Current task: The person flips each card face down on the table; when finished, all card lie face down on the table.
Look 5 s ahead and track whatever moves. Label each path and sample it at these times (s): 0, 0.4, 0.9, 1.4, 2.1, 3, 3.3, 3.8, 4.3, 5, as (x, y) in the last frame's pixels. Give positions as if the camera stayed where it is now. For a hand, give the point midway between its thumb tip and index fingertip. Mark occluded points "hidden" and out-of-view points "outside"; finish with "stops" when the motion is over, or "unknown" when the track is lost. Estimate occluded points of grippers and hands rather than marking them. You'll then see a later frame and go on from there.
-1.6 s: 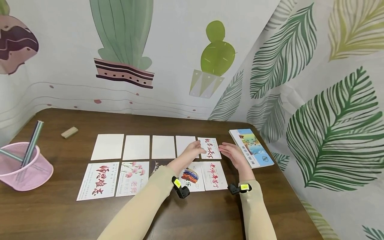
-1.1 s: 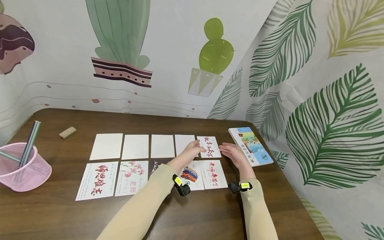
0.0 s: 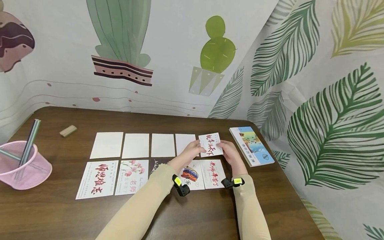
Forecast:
white card with red calligraphy: (211, 145) (210, 145) (211, 144) (210, 142) (209, 136) (210, 137) (209, 141) (207, 144) stops
left hand: (203, 145) (203, 145) (211, 140) (214, 139) (215, 132) (207, 135) (204, 139) (201, 142) (200, 142) (198, 140)
right hand: (217, 143) (217, 143) (216, 142) (216, 139) (219, 131) (221, 134) (218, 137) (215, 139) stops

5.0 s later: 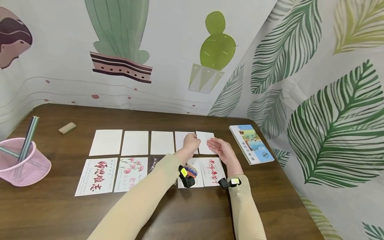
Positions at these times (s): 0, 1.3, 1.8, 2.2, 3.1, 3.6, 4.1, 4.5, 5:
left hand: (198, 138) (148, 138) (106, 143) (82, 151) (78, 158) (78, 158) (79, 159) (79, 158) (94, 154)
right hand: (213, 139) (159, 146) (122, 159) (119, 158) (117, 161) (116, 161) (108, 166) (107, 167) (110, 161)

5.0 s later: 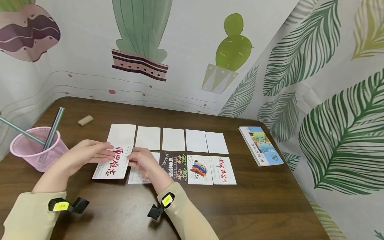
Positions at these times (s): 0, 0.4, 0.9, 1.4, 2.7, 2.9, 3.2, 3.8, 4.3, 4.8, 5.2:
left hand: (111, 146) (113, 146) (114, 146) (115, 145) (103, 153) (102, 155) (101, 156) (98, 154) (108, 150) (129, 151) (130, 153)
right hand: (125, 155) (124, 151) (118, 149) (117, 147) (120, 152) (120, 154) (118, 157) (118, 157) (122, 153) (154, 147) (165, 151)

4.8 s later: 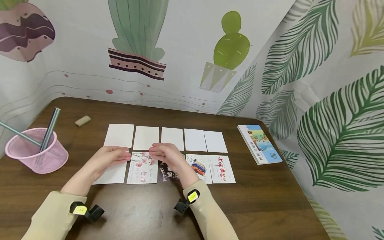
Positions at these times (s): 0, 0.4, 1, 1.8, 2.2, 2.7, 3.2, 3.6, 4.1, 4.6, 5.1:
pink flower card: (143, 167) (143, 167) (143, 167) (144, 166) (144, 166) (144, 166) (144, 163) (146, 161) (145, 157) (145, 157) (142, 158)
left hand: (127, 152) (129, 153) (129, 154) (129, 154) (129, 154) (129, 153) (143, 149) (146, 147) (148, 145) (148, 144) (139, 144)
right hand: (153, 147) (164, 151) (162, 155) (160, 152) (151, 156) (151, 157) (152, 154) (153, 151) (157, 142) (156, 141) (154, 143)

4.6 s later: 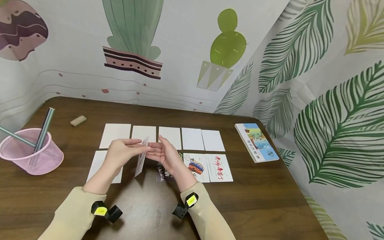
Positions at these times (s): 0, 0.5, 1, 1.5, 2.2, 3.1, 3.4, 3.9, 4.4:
pink flower card: (142, 157) (139, 158) (140, 161) (140, 164) (140, 166) stops
left hand: (145, 144) (136, 143) (131, 151) (130, 155) (129, 155) (129, 148) (141, 149) (154, 151) (155, 151)
right hand: (153, 141) (151, 143) (151, 147) (149, 151) (146, 155) (149, 151) (161, 148) (187, 151) (189, 154)

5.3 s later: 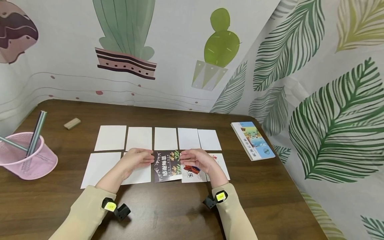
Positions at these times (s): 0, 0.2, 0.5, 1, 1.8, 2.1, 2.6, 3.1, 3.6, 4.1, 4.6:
dark floral card: (167, 166) (168, 165) (168, 165) (168, 165) (168, 165) (169, 164) (168, 163) (169, 161) stops
right hand: (184, 153) (184, 152) (182, 152) (177, 156) (176, 155) (176, 154) (175, 151) (174, 149) (175, 144) stops

